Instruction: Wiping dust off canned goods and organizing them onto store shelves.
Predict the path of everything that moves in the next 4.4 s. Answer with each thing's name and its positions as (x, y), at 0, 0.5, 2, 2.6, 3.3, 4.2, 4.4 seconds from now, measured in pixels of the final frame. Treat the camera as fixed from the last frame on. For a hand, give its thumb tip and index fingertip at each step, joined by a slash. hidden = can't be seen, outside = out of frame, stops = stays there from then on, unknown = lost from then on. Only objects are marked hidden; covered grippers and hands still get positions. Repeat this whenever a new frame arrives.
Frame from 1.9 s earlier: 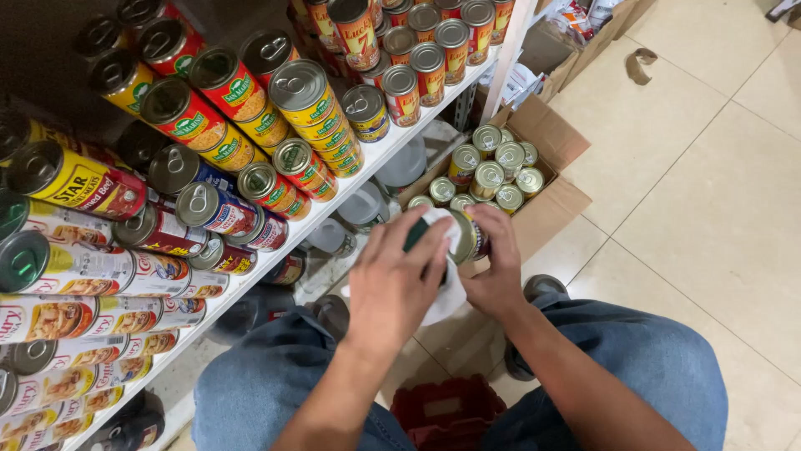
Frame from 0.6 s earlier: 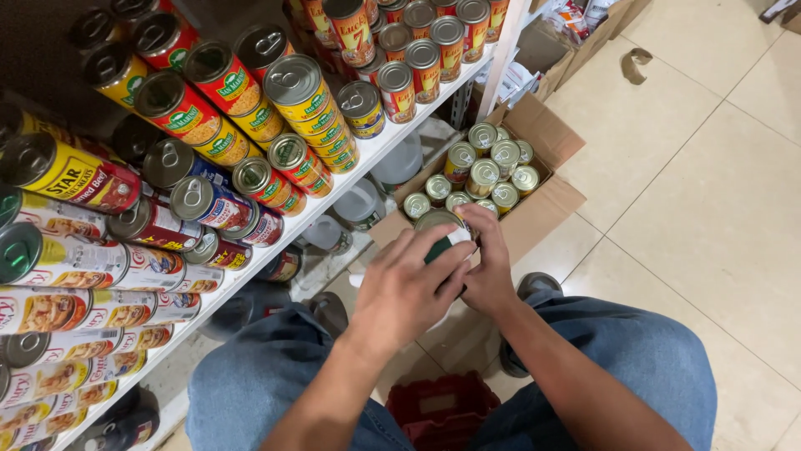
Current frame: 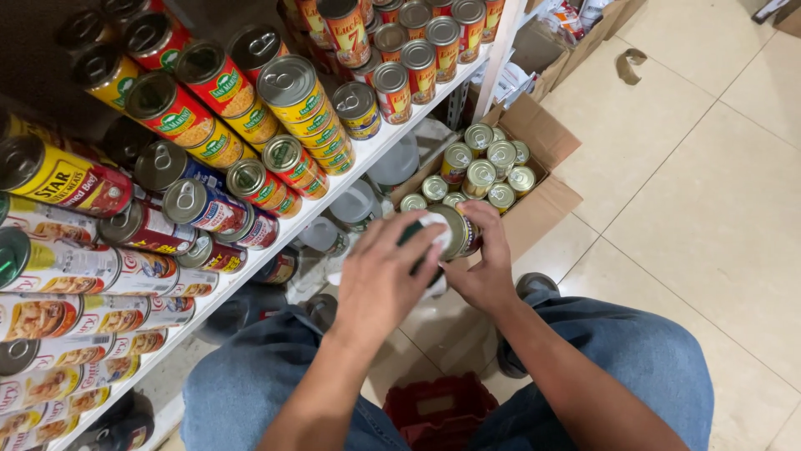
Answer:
white cloth with green scouring pad: (423, 244) (417, 237) (392, 229) (454, 235) (452, 226) (417, 224) (424, 208)
yellow Argentina corned beef can: (456, 233) (454, 231) (469, 217) hidden hidden (444, 229) hidden
left hand: (438, 245)/(446, 227) (430, 245)/(439, 228) (384, 213)/(376, 184) (459, 247)/(450, 207) (467, 251)/(449, 201) (404, 218)/(400, 187) (445, 237)/(434, 197)
right hand: (429, 255)/(460, 212) (428, 256)/(460, 209) (480, 220)/(468, 193) (490, 235)/(459, 216) (473, 238)/(470, 199) (450, 226)/(423, 227) (448, 231)/(432, 214)

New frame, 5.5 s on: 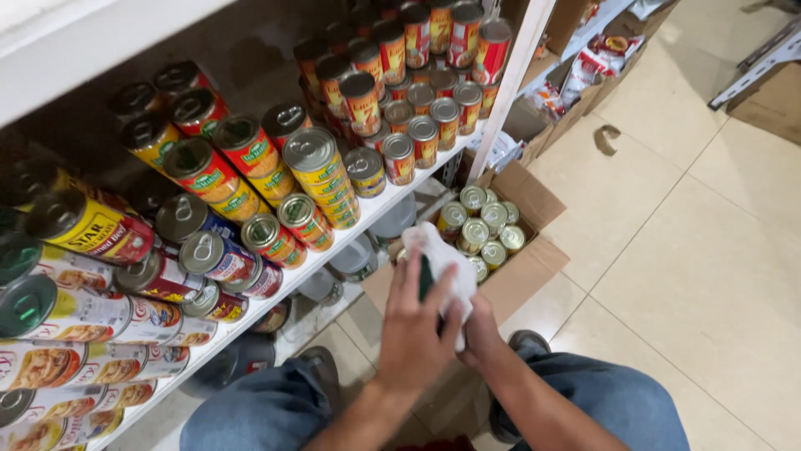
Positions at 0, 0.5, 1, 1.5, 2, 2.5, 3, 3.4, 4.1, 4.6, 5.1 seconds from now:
white cloth with green scouring pad: (441, 276) (445, 278) (446, 291) (444, 307) (443, 298) (445, 295) (433, 277) (440, 284) (442, 274) (430, 280) (454, 275)
yellow Argentina corned beef can: hidden hidden hidden (457, 306) (462, 300) (463, 289) (462, 288) (462, 287) (460, 286) (459, 285) hidden
left hand: (461, 305)/(457, 266) (465, 312)/(461, 276) (456, 307)/(435, 265) (429, 288)/(427, 259) (431, 287)/(428, 252) (443, 303)/(428, 260) (449, 304)/(433, 267) (438, 284)/(436, 245) (453, 301)/(445, 261) (419, 277)/(400, 242) (464, 307)/(456, 264)
right hand: (463, 272)/(433, 267) (469, 287)/(451, 268) (475, 289)/(443, 282) (473, 295)/(448, 272) (478, 293)/(454, 272) (471, 295)/(455, 256) (452, 299)/(446, 261) (460, 288)/(441, 277) (473, 293)/(453, 264) (455, 290)/(445, 257) (481, 278)/(455, 263)

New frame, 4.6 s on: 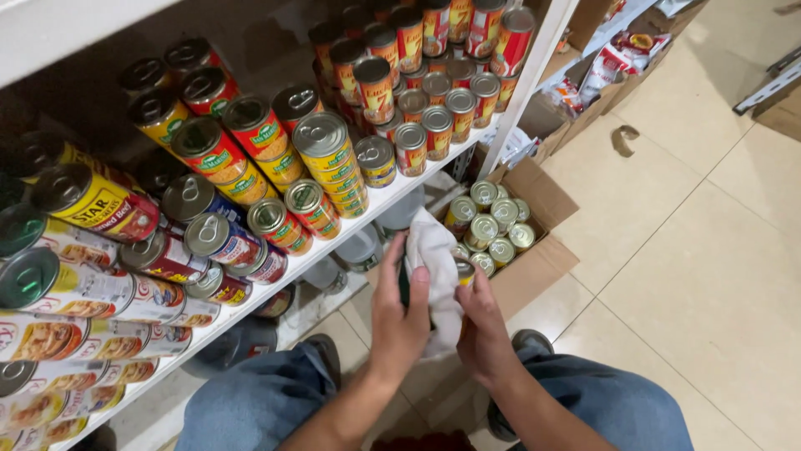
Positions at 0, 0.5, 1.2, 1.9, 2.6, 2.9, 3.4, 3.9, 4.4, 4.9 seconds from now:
white cloth with green scouring pad: (433, 278) (458, 274) (458, 278) (446, 284) (443, 286) (462, 276) (466, 289) (459, 282) (457, 274) (449, 292)
yellow Argentina corned beef can: (462, 283) hidden hidden (467, 288) (465, 292) (475, 299) (490, 308) (479, 321) (479, 328) (476, 290)
left hand: (422, 274)/(403, 237) (467, 306)/(460, 262) (458, 299)/(448, 256) (444, 263)/(437, 229) (440, 275)/(435, 232) (470, 303)/(471, 257) (483, 316)/(479, 269) (460, 290)/(472, 256) (471, 305)/(489, 281) (454, 300)/(452, 286)
right hand: (458, 288)/(449, 254) (485, 276)/(458, 260) (473, 284)/(457, 256) (491, 273)/(467, 254) (491, 278)/(456, 265) (484, 278)/(479, 276) (495, 289)/(479, 267) (486, 258)/(447, 279) (530, 256)/(461, 281) (436, 341)/(461, 246)

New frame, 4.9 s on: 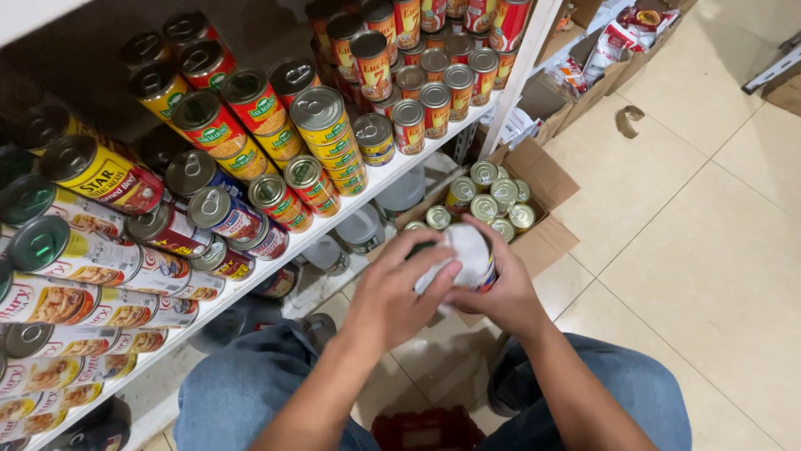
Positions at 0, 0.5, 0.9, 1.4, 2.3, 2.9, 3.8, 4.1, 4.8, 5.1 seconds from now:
white cloth with green scouring pad: (451, 261) (424, 269) (428, 271) (426, 257) (457, 286) (458, 283) (312, 257) (298, 256) (308, 258) (337, 276)
yellow Argentina corned beef can: (478, 263) (463, 274) (450, 285) (491, 250) (475, 260) (482, 256) outside outside outside outside
left hand: (455, 268)/(453, 255) (435, 274)/(431, 267) (449, 266)/(439, 268) (435, 256)/(425, 234) (511, 322)/(513, 309) (503, 317)/(517, 301) (291, 227)/(293, 219) (268, 223)/(271, 214) (289, 220)/(297, 216) (310, 238)/(316, 226)
right hand: (437, 310)/(465, 220) (434, 295)/(456, 236) (422, 308)/(439, 251) (500, 226)/(488, 229) (499, 232)/(452, 253) (504, 239)/(456, 262) outside outside outside outside

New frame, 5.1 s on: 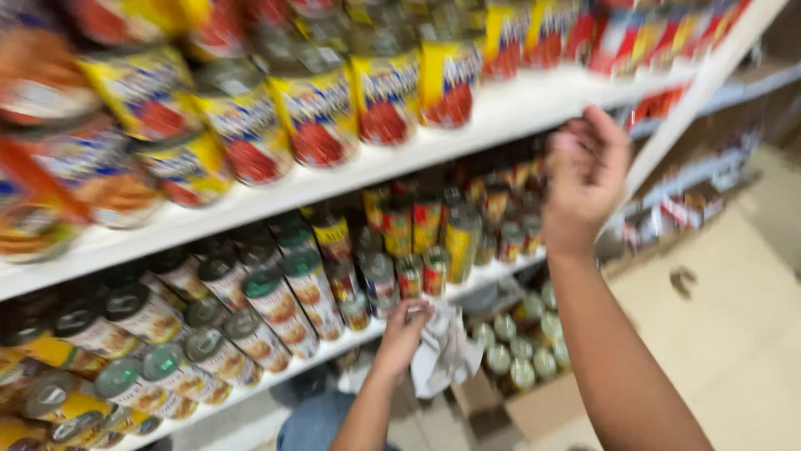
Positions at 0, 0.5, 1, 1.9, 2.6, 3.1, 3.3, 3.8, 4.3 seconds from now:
white cloth with green scouring pad: (441, 350) (475, 415) (483, 418) (529, 331) (535, 357) (547, 357) (515, 347) (532, 360) (523, 368)
yellow Argentina corned beef can: (549, 333) (549, 333) (558, 337) (533, 359) (531, 406) (528, 387) (528, 380) hidden hidden
left hand: (428, 313)/(430, 305) (495, 387)/(483, 390) (501, 394)/(486, 398) (506, 329)/(512, 313) (520, 371)/(525, 327) (548, 370)/(542, 344) (507, 344)/(486, 311) (539, 371)/(513, 331) (524, 379)/(505, 340)
right hand: (566, 145)/(588, 110) (564, 400)/(562, 397) (534, 341)/(574, 344) (534, 356)/(526, 340) (539, 370)/(531, 349) (528, 370)/(519, 361) (534, 367)/(518, 357) (531, 362)/(515, 352) (527, 366)/(507, 355)

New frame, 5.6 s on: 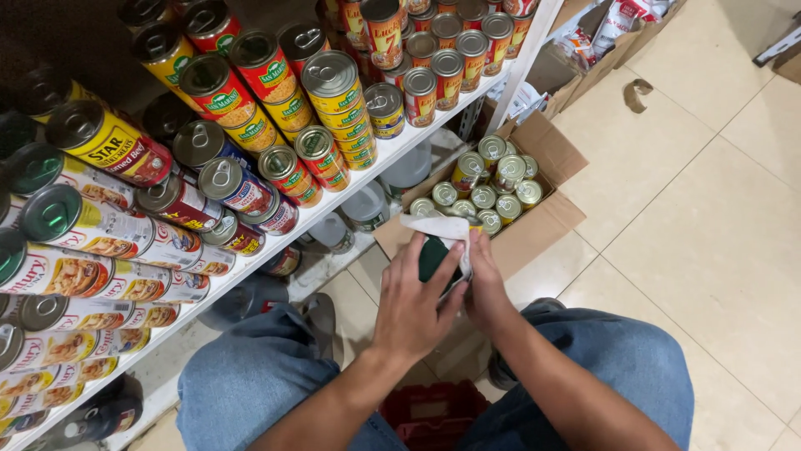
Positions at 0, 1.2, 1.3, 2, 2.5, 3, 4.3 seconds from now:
yellow Argentina corned beef can: (473, 241) (461, 252) (460, 253) (465, 248) (469, 245) (456, 264) hidden
left hand: (465, 282)/(461, 242) (428, 241)/(410, 211) (447, 261)/(433, 219) (458, 274)/(438, 224) (442, 246)/(426, 223) (440, 238)/(420, 222) (450, 244)/(423, 209)
right hand: (476, 228)/(467, 235) (452, 253)/(434, 241) (452, 253)/(443, 240) (483, 226)/(445, 232) (494, 221)/(450, 220) (493, 224)/(446, 232) (482, 233)/(437, 227)

